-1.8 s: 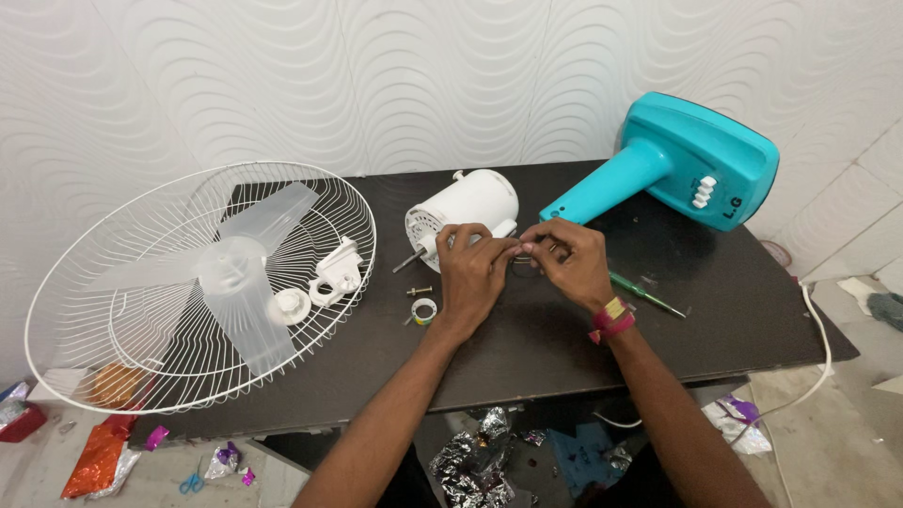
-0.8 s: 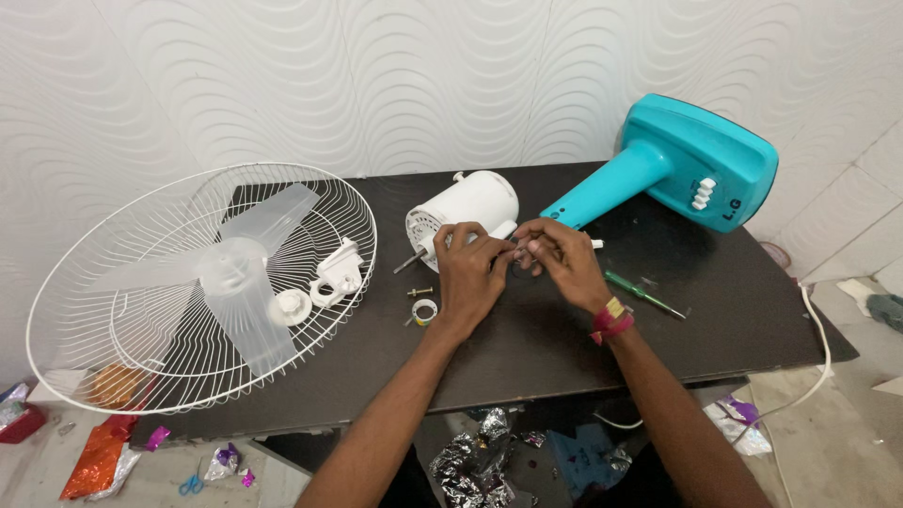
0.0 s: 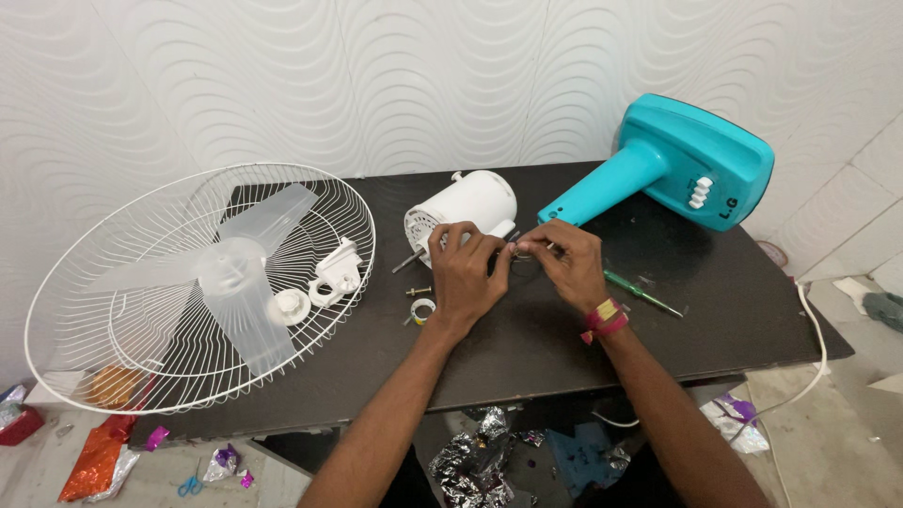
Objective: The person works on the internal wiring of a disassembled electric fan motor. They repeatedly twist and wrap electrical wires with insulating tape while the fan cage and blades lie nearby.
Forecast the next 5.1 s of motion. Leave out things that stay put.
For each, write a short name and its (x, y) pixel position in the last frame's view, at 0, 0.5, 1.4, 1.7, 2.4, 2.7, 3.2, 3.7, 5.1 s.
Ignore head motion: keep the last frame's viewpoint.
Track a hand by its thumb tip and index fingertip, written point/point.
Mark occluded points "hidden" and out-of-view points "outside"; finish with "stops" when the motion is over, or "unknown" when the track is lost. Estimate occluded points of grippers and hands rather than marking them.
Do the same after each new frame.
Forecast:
white plastic wing knob: hidden hidden (587, 242) (603, 216) (561, 195) (555, 196) (554, 198) (562, 202) (560, 203)
bundle of thin motor wires: (519, 254) (524, 259) (533, 262) (537, 261) (531, 258) (530, 258) (526, 267) stops
left hand: (511, 246)/(502, 246) (483, 230)/(473, 232) (535, 284)/(519, 282) (531, 281)/(531, 254) (519, 283)/(516, 270) (519, 283)/(515, 271) (526, 261)/(512, 235) (506, 247)/(497, 233) (501, 243)/(492, 228)
right hand: (524, 241)/(522, 239) (574, 204)/(565, 208) (592, 256)/(584, 238) (611, 215)/(605, 210) (570, 196)/(569, 189) (564, 200)/(563, 193) (565, 205)/(558, 196) (566, 211)/(563, 201) (557, 212)/(560, 191)

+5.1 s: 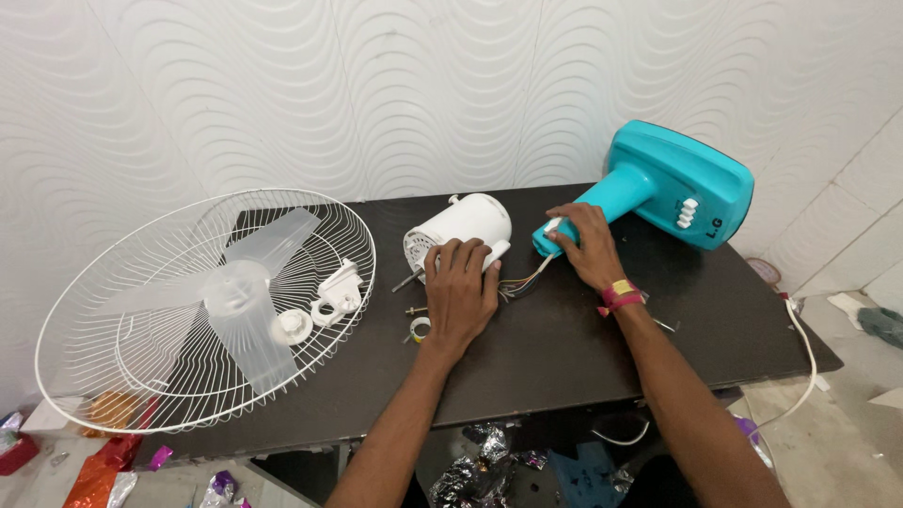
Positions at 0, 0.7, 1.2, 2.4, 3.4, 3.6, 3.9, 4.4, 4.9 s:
small tape roll: (419, 329) (419, 329) (419, 329) hidden (452, 319) (547, 254) (634, 251) stops
brass bolt: (416, 310) (420, 310) (422, 310) (470, 300) (423, 260) (437, 273) (460, 273) (502, 270) (508, 262)
left hand: (496, 265)/(487, 251) (436, 247)/(435, 237) (412, 313)/(417, 290) (470, 305)/(475, 288) (423, 263)/(418, 252) (440, 272)/(432, 268) (464, 277)/(453, 276) (501, 275)/(493, 268) (497, 260)/(496, 247)
right hand: (549, 235)/(552, 214) (556, 232)/(557, 212) (561, 228)/(567, 220) (516, 285)/(515, 271) (464, 334)/(460, 318) (551, 269)/(555, 254) (635, 258)/(637, 252) (547, 258)/(533, 268) (515, 265)/(507, 258)

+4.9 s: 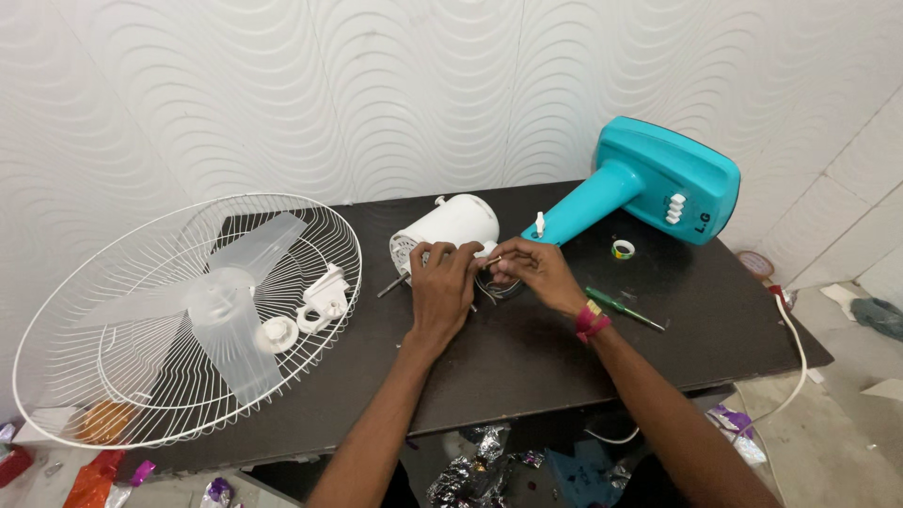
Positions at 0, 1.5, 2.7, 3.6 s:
left hand: (480, 259)/(479, 246) (487, 265)/(480, 261) (484, 256)/(475, 242) (489, 277)/(481, 259)

